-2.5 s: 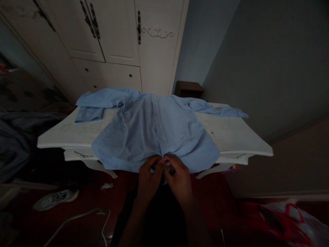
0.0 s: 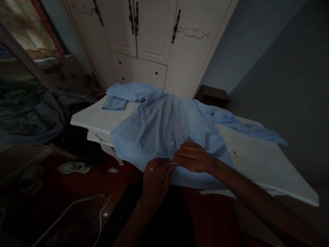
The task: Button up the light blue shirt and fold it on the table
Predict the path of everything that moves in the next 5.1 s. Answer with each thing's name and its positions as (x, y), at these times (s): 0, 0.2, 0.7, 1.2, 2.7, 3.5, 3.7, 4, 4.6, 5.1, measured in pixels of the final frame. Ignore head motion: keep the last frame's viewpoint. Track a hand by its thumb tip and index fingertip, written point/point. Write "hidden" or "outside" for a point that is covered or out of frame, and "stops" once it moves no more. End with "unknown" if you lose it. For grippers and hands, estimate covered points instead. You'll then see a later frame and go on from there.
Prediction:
left hand: (172, 167)/(172, 162) (172, 166)/(172, 161) (172, 165)/(177, 161) (174, 160)/(176, 159) (173, 155)/(169, 157) (172, 156)/(169, 163) (172, 157)/(170, 164) (173, 162)/(173, 171) (174, 161)/(172, 169) (175, 161)/(172, 167)
right hand: (176, 161)/(175, 162) (177, 161)/(175, 162) (180, 160)/(177, 160) (177, 159)/(176, 155) (180, 149)/(175, 152) (180, 151)/(174, 145) (181, 152)/(175, 147) (184, 156)/(178, 154) (184, 153)/(176, 151) (184, 152)/(176, 150)

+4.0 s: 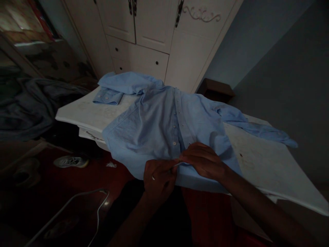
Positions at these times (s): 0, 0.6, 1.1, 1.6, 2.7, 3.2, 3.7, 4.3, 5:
left hand: (174, 168)/(174, 179) (175, 165)/(172, 176) (176, 165)/(173, 174) (173, 166)/(167, 177) (178, 166)/(175, 166) (174, 165)/(169, 165) (174, 169)/(169, 168) (170, 171)/(166, 168) (174, 173)/(170, 172)
right hand: (187, 161)/(180, 160) (186, 158)/(177, 156) (188, 156)/(178, 155) (183, 158)/(176, 155) (190, 155)/(181, 158) (194, 156)/(189, 151) (182, 167)/(177, 173) (177, 170)/(174, 175) (180, 176)/(178, 181)

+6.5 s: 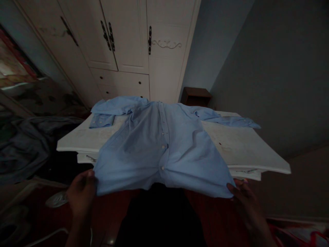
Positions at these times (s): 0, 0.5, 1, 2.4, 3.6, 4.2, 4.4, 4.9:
light blue button-up shirt: (163, 137) (164, 137) (164, 135) (162, 131) (163, 131) (161, 131) stops
left hand: (94, 171)/(94, 173) (99, 177)/(98, 179) (129, 167)/(128, 165) (162, 147)/(163, 147) stops
right hand: (227, 185)/(231, 183) (228, 184)/(230, 187) (231, 175)/(229, 174) (167, 149)/(166, 149) (170, 144)/(164, 148) (167, 148)/(165, 149) (167, 146)/(167, 149) (167, 146)/(166, 147)

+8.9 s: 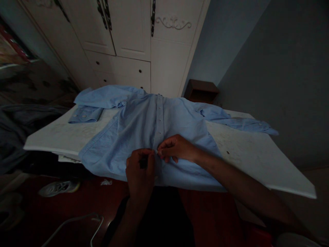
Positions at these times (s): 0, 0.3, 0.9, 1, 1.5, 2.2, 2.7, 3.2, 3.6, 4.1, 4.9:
light blue button-up shirt: (159, 132) (159, 132) (159, 133) (159, 133) (157, 133) (157, 134) (157, 137) (156, 138) (156, 138) (159, 135) (158, 132)
left hand: (151, 153)/(149, 153) (152, 154)/(149, 155) (153, 155)/(150, 155) (153, 156)/(151, 156) (155, 159)/(153, 153) (103, 147)/(107, 149) (107, 149)/(100, 148) (86, 147)/(90, 150) (92, 141)/(95, 141) (154, 136)/(156, 136) (155, 137)/(154, 135)
right hand: (158, 155)/(158, 155) (155, 157)/(159, 156) (156, 157)/(161, 158) (155, 156)/(160, 157) (156, 155)/(162, 153) (200, 143)/(199, 144) (210, 142)/(209, 144) (194, 140)/(193, 138) (196, 138)/(193, 134) (165, 135)/(158, 136) (164, 139)/(159, 141)

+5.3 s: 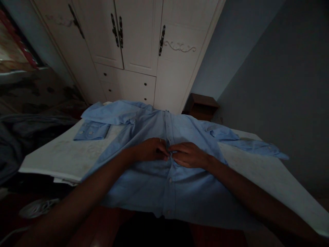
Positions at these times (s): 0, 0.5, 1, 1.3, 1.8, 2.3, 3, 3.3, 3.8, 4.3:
left hand: (168, 160)/(170, 161) (168, 157)/(170, 158) (170, 155)/(170, 156) (170, 154)/(170, 155) (171, 151)/(171, 157) (172, 159)/(173, 157) (170, 157)/(175, 156) (169, 157)/(172, 154) (170, 156)/(168, 145) (169, 157)/(171, 153)

